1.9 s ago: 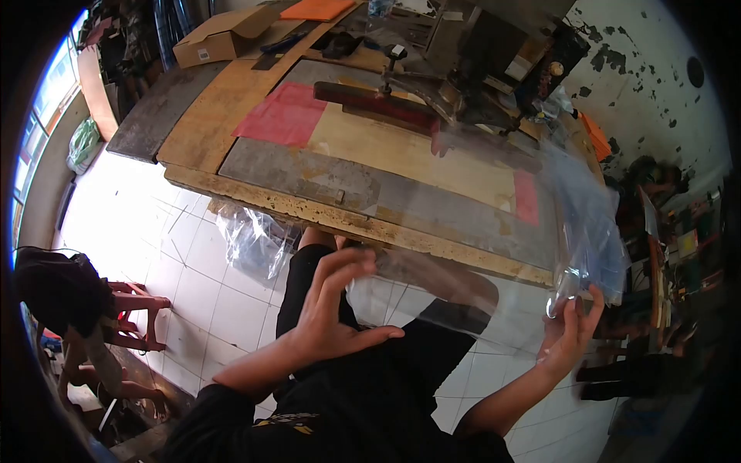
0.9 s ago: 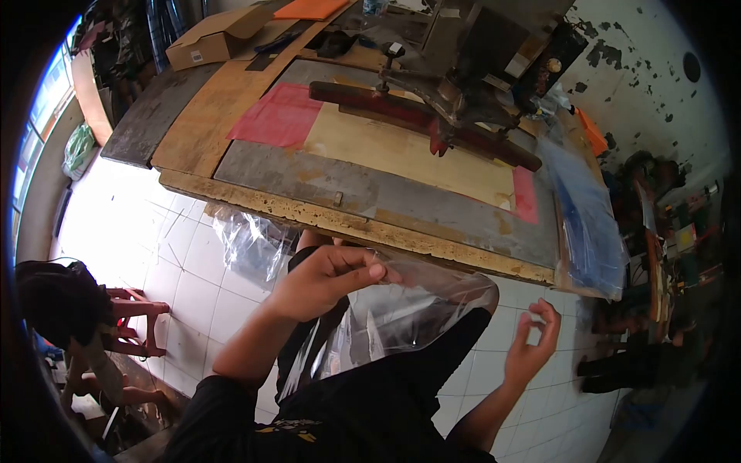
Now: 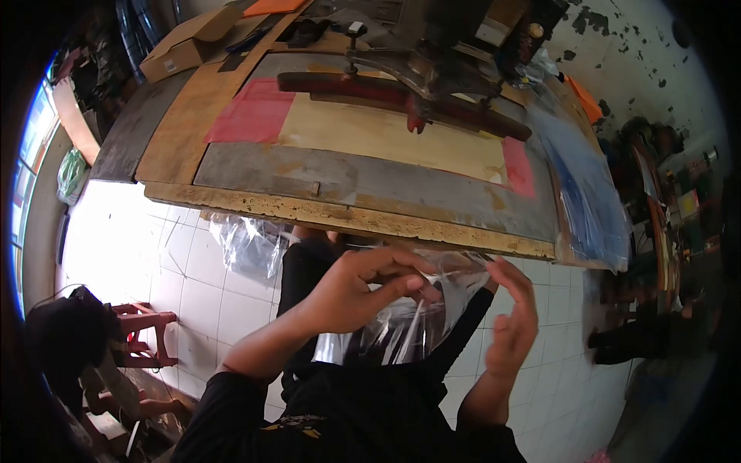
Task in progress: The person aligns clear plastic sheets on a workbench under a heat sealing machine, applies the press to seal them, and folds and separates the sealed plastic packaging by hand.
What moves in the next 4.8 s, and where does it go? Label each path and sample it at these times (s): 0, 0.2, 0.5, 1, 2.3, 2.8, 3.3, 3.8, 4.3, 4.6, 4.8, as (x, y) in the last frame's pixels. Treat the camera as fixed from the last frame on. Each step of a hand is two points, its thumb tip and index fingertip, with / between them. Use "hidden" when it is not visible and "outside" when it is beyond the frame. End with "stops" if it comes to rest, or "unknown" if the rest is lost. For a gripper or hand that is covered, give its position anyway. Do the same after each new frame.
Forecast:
clear plastic bag: (405, 313) (400, 322) (392, 321) (391, 315) (406, 317) (409, 317) (417, 316) (414, 274) (414, 269) (420, 273) (426, 258)
left hand: (415, 285)/(428, 269) (422, 289)/(433, 276) (413, 286)/(419, 272) (409, 278)/(417, 269) (341, 277)/(336, 263) (341, 258)/(332, 247) (317, 239)/(310, 224) (342, 165)/(341, 145) (330, 168)/(330, 145) (333, 161)/(332, 146) (342, 141)/(343, 133)
right hand: (494, 308)/(497, 273) (424, 305)/(452, 260) (421, 292)/(427, 264) (419, 280)/(423, 255) (472, 258)/(470, 254) (491, 244)/(488, 245) (512, 231)/(506, 232) (495, 188)/(492, 191) (501, 190)/(497, 189) (502, 181)/(501, 181) (493, 163)/(496, 159)

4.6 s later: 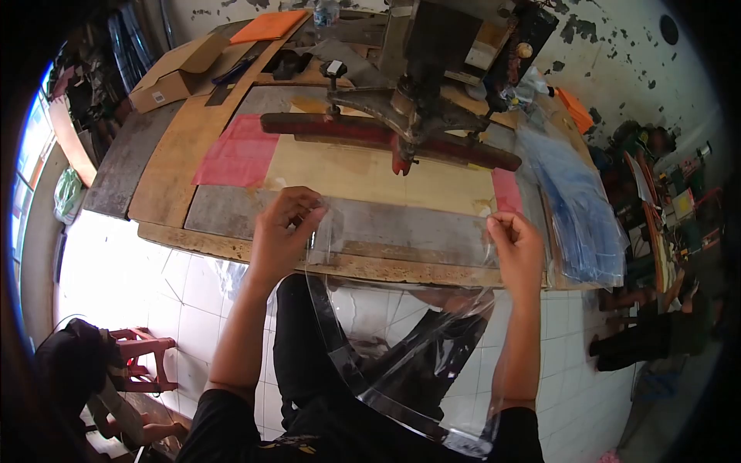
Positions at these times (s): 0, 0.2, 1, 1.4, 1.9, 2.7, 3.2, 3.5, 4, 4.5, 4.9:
clear plastic bag: (408, 318) (414, 302) (408, 244) (404, 234) (410, 223) (404, 220) (399, 223) (398, 223) (398, 222) (403, 228) (398, 224)
left hand: (318, 210)/(316, 194) (326, 189)/(327, 181) (351, 211)/(341, 174) (352, 220)/(340, 174) (357, 213)/(343, 166) (355, 210)/(345, 164) (356, 207)/(345, 163) (355, 204)/(345, 161) (354, 203)/(345, 161) (356, 200)/(346, 160) (315, 214)/(315, 193)
right hand: (490, 220)/(489, 219) (481, 199)/(484, 195) (457, 205)/(461, 188) (454, 216)/(462, 187) (457, 204)/(465, 179) (458, 207)/(465, 177) (459, 208)/(468, 181) (458, 207)/(467, 180) (458, 204)/(463, 176) (463, 198)/(468, 178) (504, 224)/(498, 212)

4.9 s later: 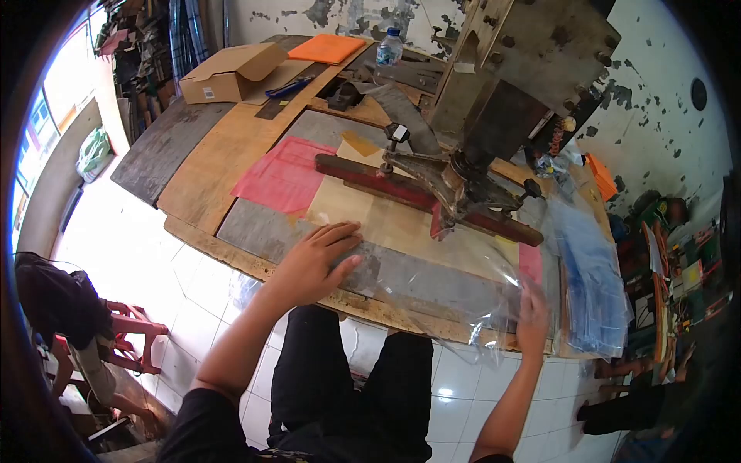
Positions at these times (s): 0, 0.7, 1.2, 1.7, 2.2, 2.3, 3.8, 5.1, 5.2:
clear plastic bag: (428, 281) (432, 288) (432, 289) (434, 288) (435, 290) (435, 290) (432, 291) (427, 377) (424, 380)
left hand: (356, 260)/(358, 239) (347, 262)/(349, 250) (342, 261)/(346, 249) (341, 261)/(346, 250) (339, 260)/(347, 251) (339, 259)/(346, 251) (340, 263)/(344, 252) (383, 349)/(419, 360) (412, 369)/(435, 366)
right hand: (522, 294)/(518, 281) (533, 303)/(532, 295) (533, 303)/(531, 295) (531, 303)/(531, 296) (530, 303)/(530, 297) (530, 303)/(530, 297) (526, 303)/(526, 291) (489, 391)/(514, 378) (489, 393)/(515, 378)

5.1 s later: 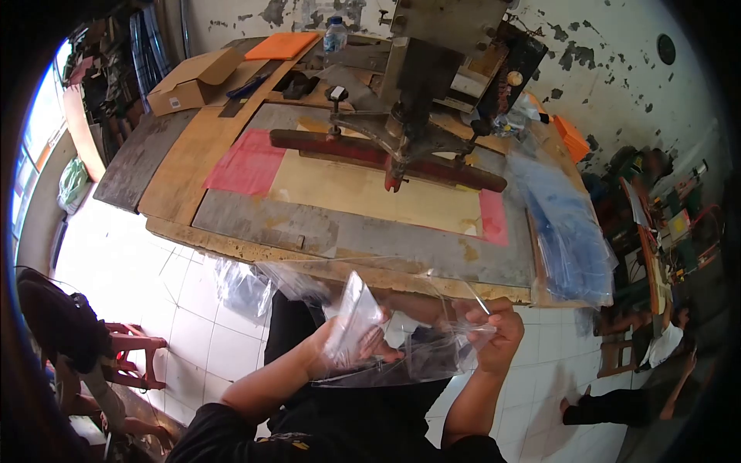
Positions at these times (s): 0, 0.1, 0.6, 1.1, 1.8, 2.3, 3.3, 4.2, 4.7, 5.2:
clear plastic bag: (394, 324) (391, 327) (350, 325) (339, 312) (336, 321) (347, 324) (364, 328) (352, 340) (372, 360) (371, 365)
left hand: (348, 301)/(385, 309) (376, 317)/(401, 313) (298, 308)/(372, 261) (291, 273)/(349, 269) (277, 299)/(330, 274) (325, 352)/(339, 265) (327, 353)/(334, 337) (371, 323)/(373, 319) (385, 329)/(392, 313) (395, 319)/(392, 304)
right hand: (461, 335)/(483, 315) (464, 338)/(485, 317) (400, 340)/(399, 321) (382, 354)/(398, 304) (394, 373)/(399, 324) (432, 349)/(425, 322) (441, 342)/(425, 331) (433, 343)/(453, 303) (395, 331)/(404, 300) (403, 312)/(410, 294)

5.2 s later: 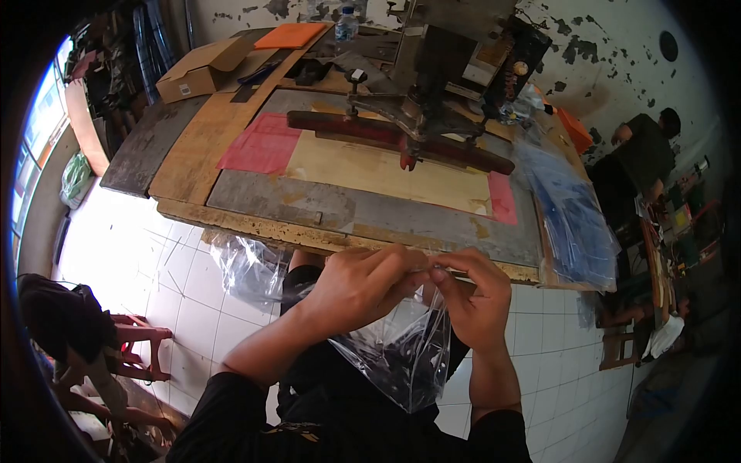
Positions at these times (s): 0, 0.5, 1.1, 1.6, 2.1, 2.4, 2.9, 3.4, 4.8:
clear plastic bag: (396, 330) (413, 324) (420, 319) (412, 289) (409, 297) (409, 297) (420, 279) (416, 283) (410, 281)
left hand: (419, 284)/(418, 266) (412, 275)/(404, 269) (418, 269)/(410, 263) (345, 245)/(348, 241) (345, 259)/(347, 250) (341, 252)/(342, 241) (361, 203)/(368, 188) (356, 211)/(361, 196) (357, 206)/(358, 214)
right hand: (428, 275)/(434, 257) (449, 257)/(452, 250) (461, 252)/(460, 250) (493, 247)/(487, 243) (479, 235)/(475, 237) (481, 231)/(476, 233) (497, 227)/(492, 228) stops

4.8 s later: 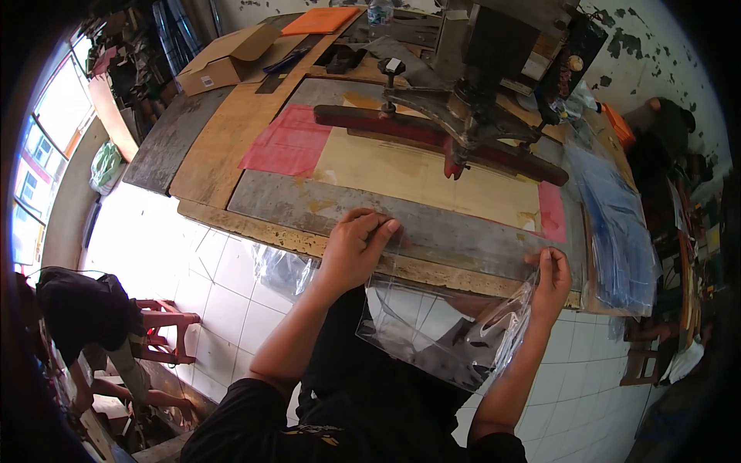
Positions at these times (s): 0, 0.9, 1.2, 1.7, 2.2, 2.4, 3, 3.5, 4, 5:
clear plastic bag: (446, 307) (452, 310) (443, 317) (442, 293) (442, 318) (441, 313) (440, 269) (440, 247) (441, 246) (444, 233)
left hand: (392, 222)/(394, 229) (391, 219)/(392, 230) (372, 256)/(374, 259) (374, 259)/(371, 258) (362, 228)/(361, 233) (357, 218)/(360, 226) (382, 168)/(371, 178) (382, 162)/(376, 160) (374, 166)/(380, 159) (377, 162)/(381, 150)
right hand: (546, 251)/(541, 251) (548, 259)/(544, 256) (535, 293)/(528, 287) (524, 298)/(527, 287) (556, 270)/(550, 269) (554, 257)/(546, 258) (520, 200)/(523, 202) (507, 191)/(512, 191) (516, 199)/(511, 192) (516, 188)/(510, 179)

